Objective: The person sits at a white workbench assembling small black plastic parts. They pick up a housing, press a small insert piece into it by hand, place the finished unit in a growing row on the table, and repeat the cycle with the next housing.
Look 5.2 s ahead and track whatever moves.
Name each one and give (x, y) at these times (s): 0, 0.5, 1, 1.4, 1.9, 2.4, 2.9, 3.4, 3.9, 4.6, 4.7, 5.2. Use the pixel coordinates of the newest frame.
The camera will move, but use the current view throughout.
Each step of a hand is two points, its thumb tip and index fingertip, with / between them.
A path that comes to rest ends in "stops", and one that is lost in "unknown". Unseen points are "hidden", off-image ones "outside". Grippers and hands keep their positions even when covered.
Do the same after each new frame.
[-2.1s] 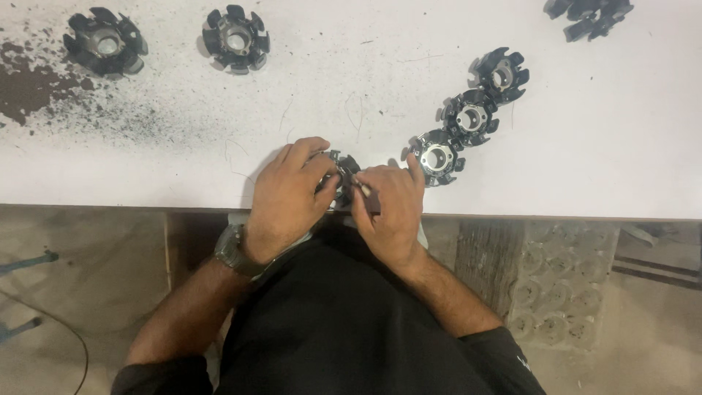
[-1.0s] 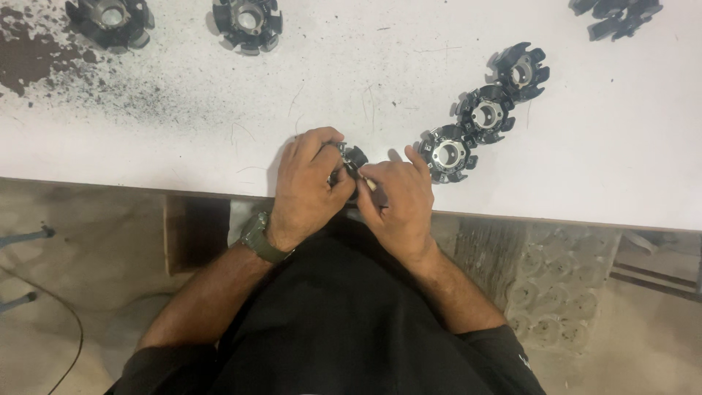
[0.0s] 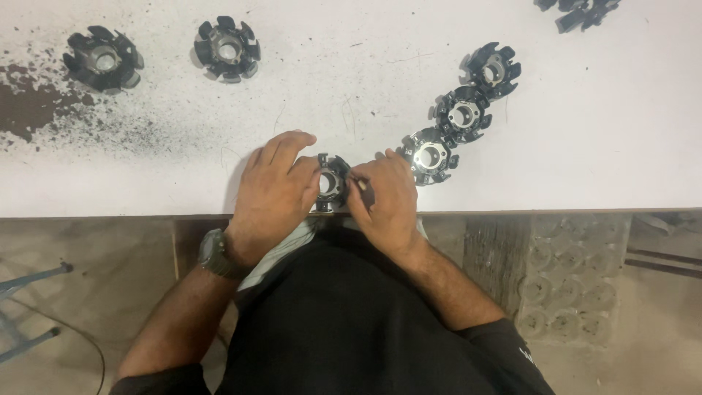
black toothed housing with metal hub: (327, 183) (328, 190) (328, 190) (337, 190) (395, 172) (430, 138) stops
black toothed housing with metal hub: (227, 49) (227, 49) (227, 49) (227, 49) (256, 79) (326, 183) (329, 184) (328, 185) (330, 182) (325, 183) stops
small pale-handled pick tool: (360, 185) (353, 197) (352, 198) (355, 194) (412, 169) (428, 162) (359, 193) (356, 191) (356, 194) (360, 185) stops
left hand: (316, 178)/(314, 166) (319, 176)/(318, 170) (312, 187)/(307, 183) (316, 185)/(311, 178) (290, 100)/(245, 41) (350, 209)/(325, 160) (329, 185)/(325, 175) (332, 184)/(327, 176) (329, 181)/(323, 178) (321, 173)/(321, 159) (320, 171)/(320, 161) (314, 182)/(320, 171)
right hand: (353, 183)/(355, 174) (344, 197)/(344, 186) (341, 196)/(342, 185) (348, 190)/(348, 181) (405, 168)/(409, 160) (420, 161)/(428, 154) (352, 192)/(353, 181) (350, 191)/(349, 179) (350, 190)/(349, 181) (353, 185)/(355, 175) stops

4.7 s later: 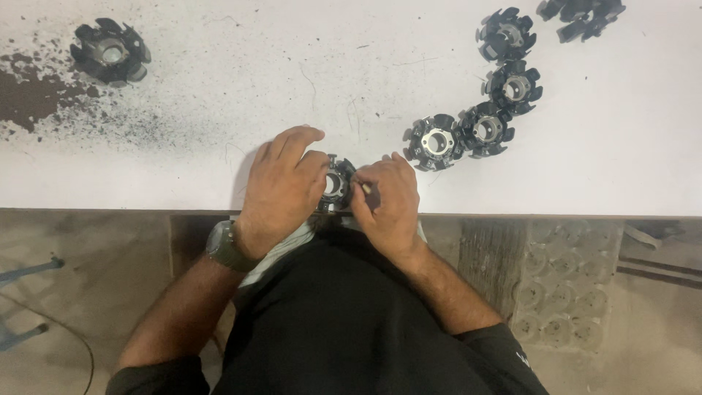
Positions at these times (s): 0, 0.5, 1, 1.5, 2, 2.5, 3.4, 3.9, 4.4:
black toothed housing with metal hub: (330, 183) (329, 185) (332, 189) (332, 192) (337, 192) (383, 105) stops
black toothed housing with metal hub: (111, 52) (111, 52) (111, 52) (111, 52) (111, 52) (107, 46) (336, 179) stops
small pale-handled pick tool: (364, 188) (362, 186) (355, 197) (355, 200) (352, 202) (390, 155) (375, 182) (367, 180) (364, 193)
left hand: (325, 171)/(325, 160) (318, 181)/(325, 170) (322, 173)/(322, 170) (316, 187)/(313, 180) (321, 188)/(318, 175) (164, 40)/outside (348, 205)/(330, 176) (318, 197)/(312, 177) (336, 184)/(334, 173)
right hand: (357, 185)/(359, 176) (354, 185)/(358, 177) (347, 197)/(350, 186) (345, 198)/(346, 188) (343, 196)/(342, 186) (383, 153)/(387, 145) (368, 180)/(373, 171) (361, 180)/(365, 170) (358, 193)/(359, 180)

